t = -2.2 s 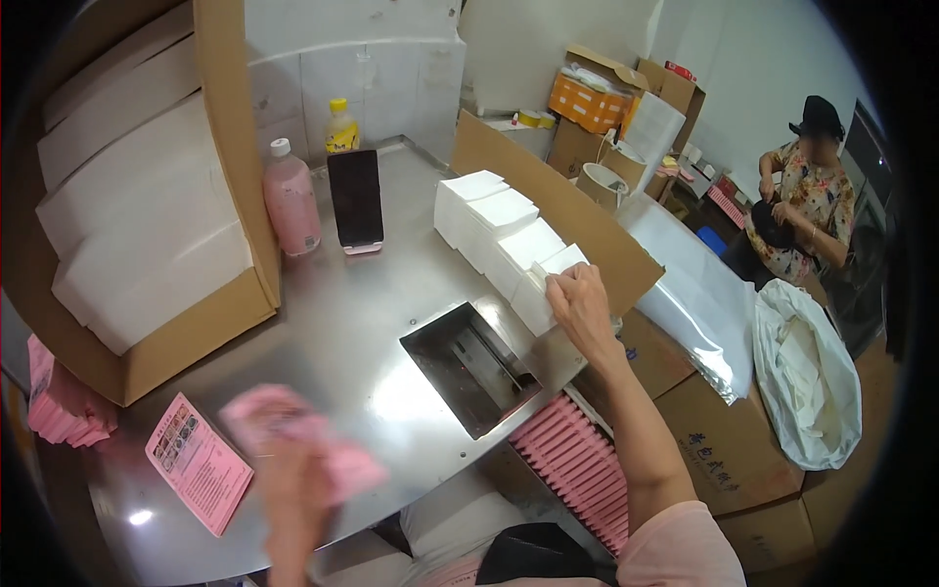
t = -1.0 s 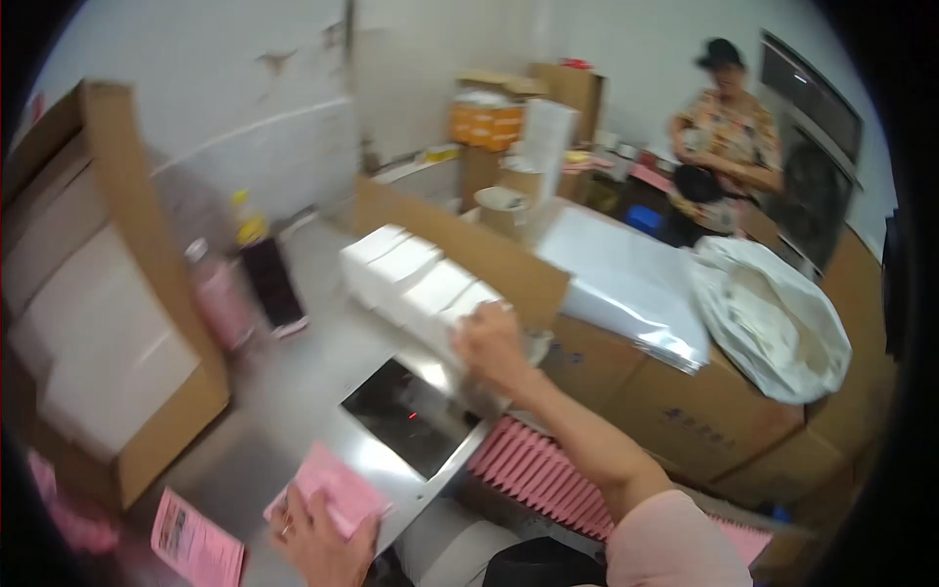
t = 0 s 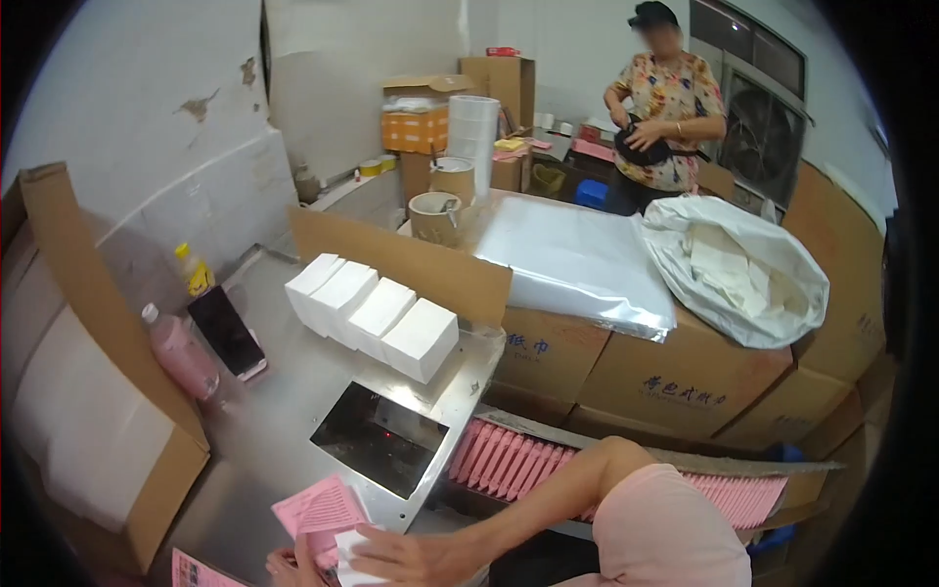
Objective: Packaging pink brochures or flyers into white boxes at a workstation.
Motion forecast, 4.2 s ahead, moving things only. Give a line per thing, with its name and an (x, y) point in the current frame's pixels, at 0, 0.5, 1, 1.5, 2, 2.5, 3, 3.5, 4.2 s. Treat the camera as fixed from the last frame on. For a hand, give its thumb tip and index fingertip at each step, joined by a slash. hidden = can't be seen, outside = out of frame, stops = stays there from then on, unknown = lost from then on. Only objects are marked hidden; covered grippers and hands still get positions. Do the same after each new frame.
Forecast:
pink printed sleeve: (326, 525) (360, 452) (404, 428) hidden hidden hidden hidden hidden hidden
pink printed sleeve: (202, 574) (202, 574) (224, 583) (352, 514) (325, 535) (338, 515) (328, 478) (401, 425) hidden
pink printed sleeve: hidden hidden hidden (221, 586) (221, 586) (221, 586) (221, 586) (223, 582) (342, 509)
left hand: (349, 572)/(301, 533) (301, 579)/(273, 556) outside/(206, 579) (395, 544)/(378, 521) (378, 546)/(341, 523) (389, 534)/(344, 520) (363, 531)/(322, 491) outside (388, 538)/(333, 503)
right hand: (385, 582)/(364, 579) (372, 465)/(376, 458) (407, 352)/(417, 348) (402, 395)/(377, 376) (382, 466)/(370, 465) (435, 342)/(424, 326) (350, 492)/(338, 480) (423, 358)/(425, 341) (370, 526)/(345, 515)

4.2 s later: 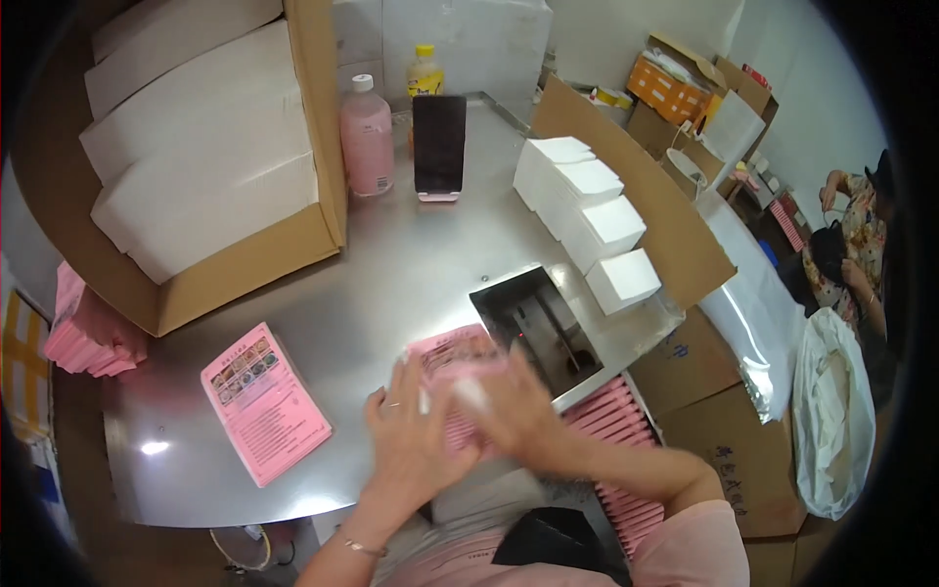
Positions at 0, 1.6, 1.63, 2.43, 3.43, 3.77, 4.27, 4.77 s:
pink printed sleeve: (461, 384) (451, 335) (460, 332) (555, 348) hidden hidden hidden hidden
pink printed sleeve: (266, 404) (266, 404) (266, 404) (373, 391) (433, 382) (455, 387) (459, 346) (548, 338)
left hand: (470, 436)/(450, 372) (472, 422)/(460, 354) (461, 426)/(449, 359) (359, 418)/(361, 397) (452, 416)/(427, 370) (461, 419)/(437, 388) (481, 434)/(463, 362) (259, 429)/(253, 413)
right hand: (473, 416)/(461, 393) (459, 383)/(456, 360) (471, 371)/(467, 353) (610, 286)/(613, 288) (559, 329)/(561, 320) (613, 296)/(612, 279) (472, 383)/(464, 362) (601, 301)/(609, 291)

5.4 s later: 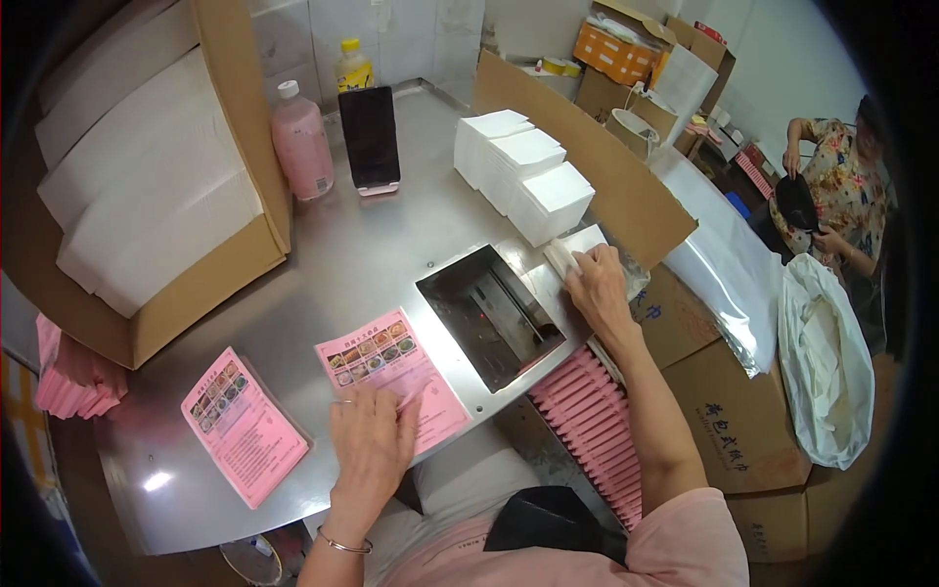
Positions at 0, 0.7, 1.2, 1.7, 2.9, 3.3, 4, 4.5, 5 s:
pink printed sleeve: (392, 384) (395, 387) (427, 386) (428, 332) hidden hidden hidden hidden hidden
pink printed sleeve: (245, 426) (245, 426) (245, 426) (245, 426) (395, 397) (444, 396) (405, 379) (432, 375) (479, 332)
stack of white tissues: (552, 203) (552, 203) (552, 203) (552, 203) (564, 246) stops
folded white tissues: hidden hidden hidden hidden (552, 230) (451, 348) hidden hidden hidden
folded white tissues: hidden hidden hidden hidden hidden hidden (548, 247) (431, 424) hidden
left hand: (410, 407)/(396, 407) (431, 416)/(397, 368) (427, 419)/(405, 386) (435, 424)/(407, 358) (396, 419)/(386, 408) (436, 435)/(417, 393) (427, 407)/(398, 375) (422, 432)/(406, 374) (338, 456)/(340, 445)
right hand: (576, 267)/(573, 253) (450, 381)/(443, 362) (573, 283)/(566, 255) (427, 353)/(422, 335) (562, 240)/(566, 248) (484, 388)/(454, 357) (558, 251)/(565, 238) (453, 431)/(426, 406) (504, 325)/(504, 315)

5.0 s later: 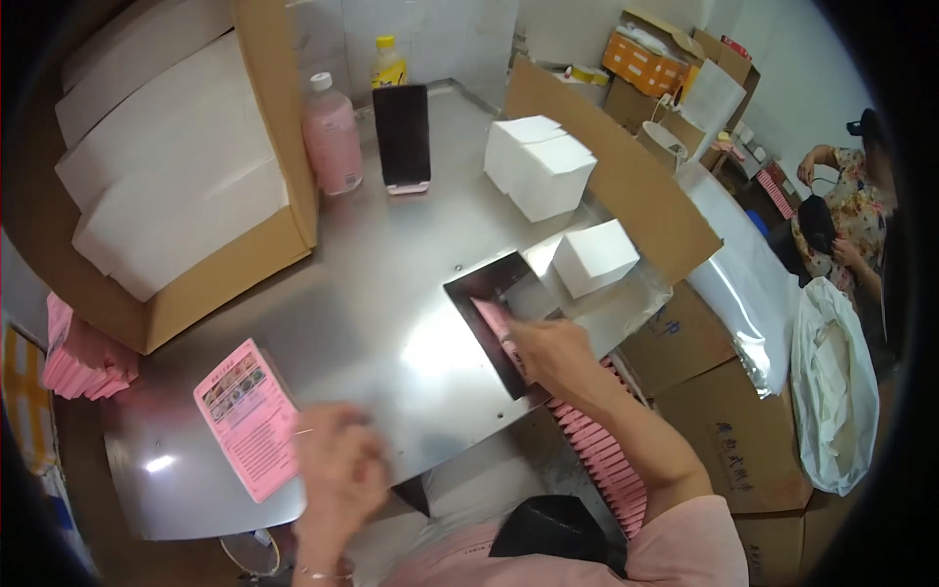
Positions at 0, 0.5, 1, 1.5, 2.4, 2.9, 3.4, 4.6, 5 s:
pink printed sleeve: (502, 338) (541, 330) hidden hidden hidden hidden hidden hidden hidden
pink printed sleeve: (249, 418) (297, 389) (462, 400) (410, 403) (449, 387) (503, 338) (543, 334) hidden hidden
pink printed sleeve: hidden (253, 428) (253, 428) (253, 428) (253, 428) (253, 428) (356, 387) (463, 389) (462, 378)
folded white tissues: hidden (575, 247) (520, 292) hidden hidden hidden hidden hidden hidden
folded white tissues: hidden hidden hidden hidden hidden hidden hidden (576, 272) (461, 407)
left hand: (354, 456)/(357, 446) (309, 426)/(304, 413) (460, 435)/(452, 405) (437, 429)/(414, 385) (437, 436)/(428, 381) (352, 458)/(354, 450) (362, 431)/(368, 414) (472, 425)/(446, 391) (459, 436)/(451, 373)
right hand: (528, 333)/(528, 323) (586, 256)/(593, 261) (536, 332)/(533, 297) (517, 336)/(520, 307) (475, 436)/(453, 409) (524, 344)/(519, 330) (592, 266)/(588, 253) (590, 278)/(591, 271) (465, 433)/(449, 406)

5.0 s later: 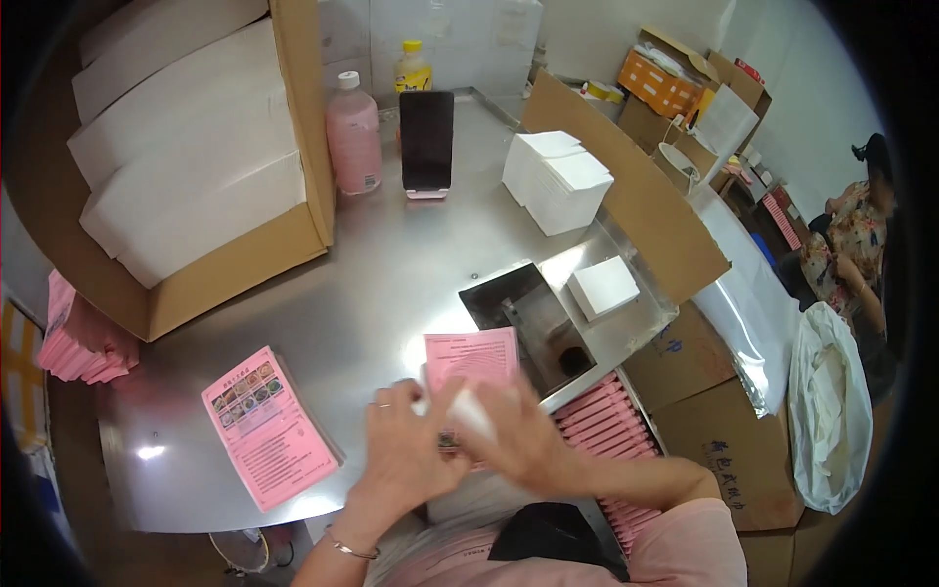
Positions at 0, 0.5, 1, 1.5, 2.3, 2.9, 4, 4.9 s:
pink printed sleeve: (472, 384) (531, 332) (555, 350) hidden hidden hidden hidden hidden
pink printed sleeve: (270, 427) (270, 427) (467, 395) (448, 374) (485, 408) (508, 333) hidden hidden
left hand: (466, 443)/(462, 379) (326, 472)/(330, 452) (444, 445)/(442, 404) (455, 431)/(435, 374) (466, 448)/(461, 410) (456, 474)/(468, 435) (249, 415)/(234, 406) (253, 421)/(244, 427)
right hand: (472, 440)/(458, 412) (557, 324)/(558, 305) (592, 299)/(591, 272) (473, 416)/(468, 388) (580, 319)/(575, 296) (514, 354)/(511, 345) (560, 317)/(569, 318) (560, 186)/(564, 179)

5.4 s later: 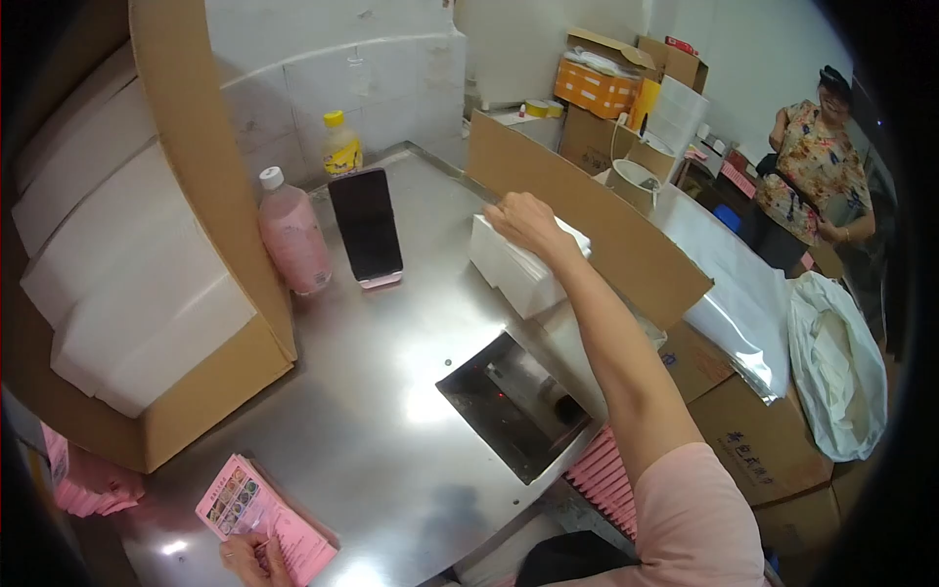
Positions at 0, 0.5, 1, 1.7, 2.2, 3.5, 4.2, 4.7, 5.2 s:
pink printed sleeve: (264, 519) (264, 519) (246, 518) (461, 483) (432, 482) (441, 419) (541, 399) hidden hidden
pink printed sleeve: hidden hidden hidden (267, 531) (267, 531) (267, 531) (260, 526) (452, 485) (439, 468)
stack of white tissues: (543, 273) (584, 317) stops
stack of white tissues: (500, 244) (552, 275) stops
folded white tissues: hidden hidden hidden hidden hidden hidden hidden (583, 303) (425, 458)
left hand: (273, 534)/(263, 543) (266, 528)/(257, 536) (265, 548)/(259, 544) (471, 512)/(462, 498) (467, 510)/(425, 466) (462, 510)/(447, 459) (258, 536)/(255, 528) (468, 504)/(453, 499) (471, 506)/(423, 458)
right hand: (487, 209)/(511, 226) (606, 230)/(606, 230) (574, 304)/(590, 291) (593, 318)/(586, 288) (464, 513)/(446, 500) (461, 441)/(455, 427) (576, 310)/(581, 307) (595, 321)/(590, 297) (465, 499)/(446, 489)

